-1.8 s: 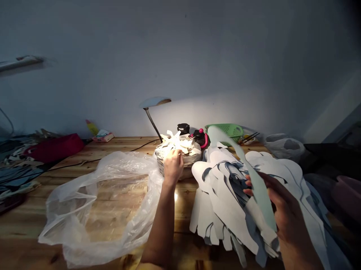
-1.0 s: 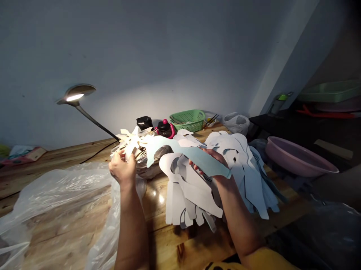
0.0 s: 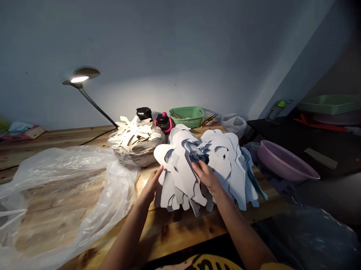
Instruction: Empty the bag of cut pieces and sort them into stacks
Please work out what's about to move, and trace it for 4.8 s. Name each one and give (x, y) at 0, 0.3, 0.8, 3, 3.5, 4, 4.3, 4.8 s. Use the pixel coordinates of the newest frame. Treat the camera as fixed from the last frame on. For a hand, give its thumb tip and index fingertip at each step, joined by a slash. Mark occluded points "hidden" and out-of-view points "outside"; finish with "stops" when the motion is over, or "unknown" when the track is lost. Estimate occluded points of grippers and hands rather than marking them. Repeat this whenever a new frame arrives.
stack of white cut pieces: (179, 170) (181, 170) (182, 171) (193, 143) (194, 136) (198, 135) stops
stack of blue and white cut pieces: (228, 165) (228, 165) (228, 165) (224, 161) (218, 155) (231, 154) (233, 154) (233, 160)
small bunch of light blue cut pieces: hidden hidden hidden (246, 160) (246, 160) (244, 178) (257, 184) (257, 152)
left hand: (163, 165)/(165, 167) (173, 166)/(177, 168) (177, 168)/(173, 163) (191, 138)/(192, 139) (194, 129)/(195, 127) (215, 149)/(213, 140) (219, 156)/(216, 146) (223, 156)/(226, 143)
right hand: (192, 162)/(196, 159) (187, 160)/(192, 161) (185, 165)/(189, 165) (231, 177)/(244, 173) unknown

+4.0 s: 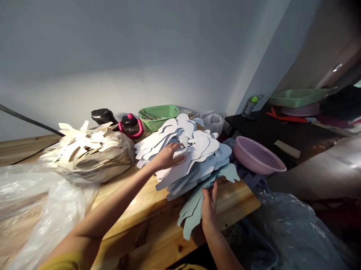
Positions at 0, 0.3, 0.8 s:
stack of blue and white cut pieces: (196, 161) (197, 160) (189, 167)
small bunch of light blue cut pieces: (202, 195) (211, 207) (209, 167)
left hand: (184, 154)/(184, 143) (189, 162)/(188, 150) (189, 164)/(194, 147)
right hand: (204, 185)/(214, 178) (206, 188)/(221, 181) (201, 153)/(201, 145)

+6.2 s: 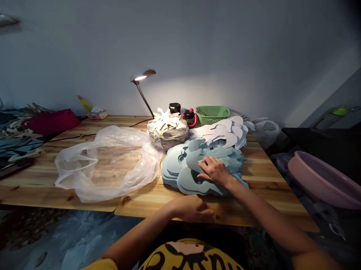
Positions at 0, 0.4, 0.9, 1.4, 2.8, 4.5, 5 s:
cream cut strip: hidden (158, 123) (152, 119) (156, 113) (213, 179) (148, 113) (158, 119)
left hand: (216, 226)/(210, 230) (166, 132)/(167, 129) (153, 120)/(152, 119) (158, 117)/(155, 118) (202, 177)/(196, 179) (144, 117)/(143, 119) (160, 125)/(157, 126)
right hand: (199, 175)/(201, 165) (199, 186)/(200, 171) (199, 186)/(200, 172) (200, 188)/(202, 170) (232, 185)/(233, 181) unknown

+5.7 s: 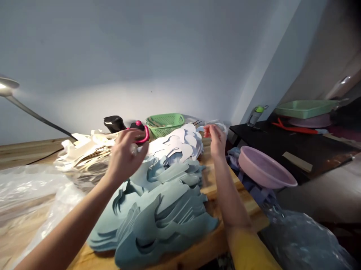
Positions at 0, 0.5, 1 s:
left hand: (149, 145)/(146, 136) (190, 127)/(187, 123) (191, 135)/(190, 131)
right hand: (210, 126)/(202, 130) (192, 129)/(188, 130) (197, 125)/(193, 123)

